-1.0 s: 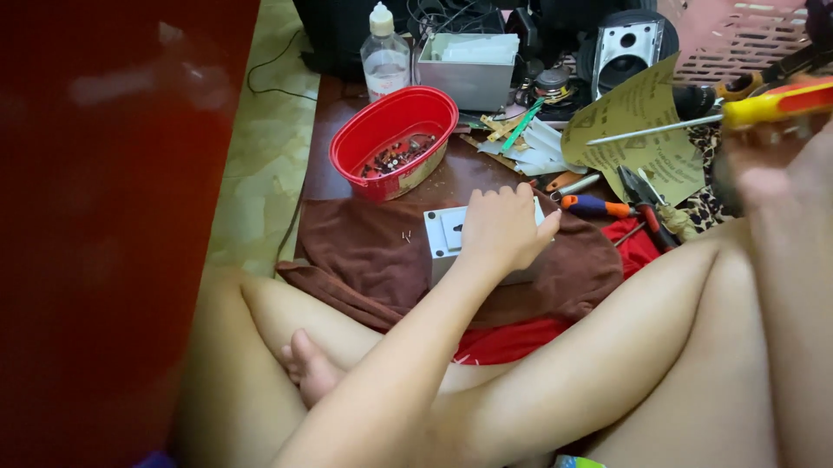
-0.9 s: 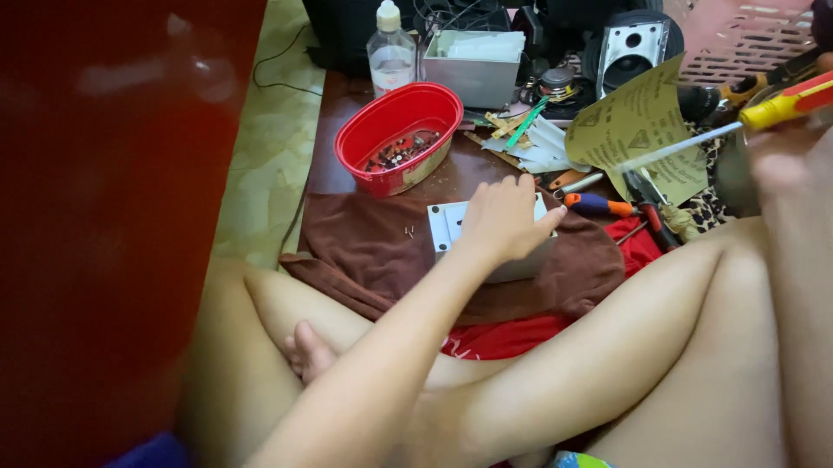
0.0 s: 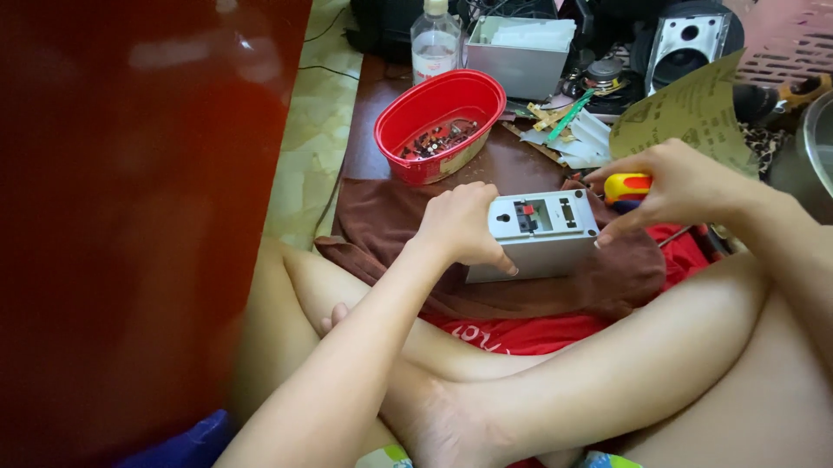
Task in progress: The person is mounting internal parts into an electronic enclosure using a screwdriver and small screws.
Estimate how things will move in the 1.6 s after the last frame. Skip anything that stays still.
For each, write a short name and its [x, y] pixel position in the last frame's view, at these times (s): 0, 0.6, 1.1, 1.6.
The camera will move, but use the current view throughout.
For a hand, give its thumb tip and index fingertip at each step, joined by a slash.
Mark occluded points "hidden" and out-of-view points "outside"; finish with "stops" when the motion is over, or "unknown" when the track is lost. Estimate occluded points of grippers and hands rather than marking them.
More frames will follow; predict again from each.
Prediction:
yellow and red screwdriver: [629, 187] [609, 191] [614, 183] [613, 186]
left hand: [507, 274]/[488, 218] [502, 274]/[485, 220] [541, 278]/[498, 196] [552, 269]/[538, 201]
right hand: [609, 246]/[596, 185] [598, 247]/[577, 196] [607, 243]/[589, 196] [594, 251]/[581, 189]

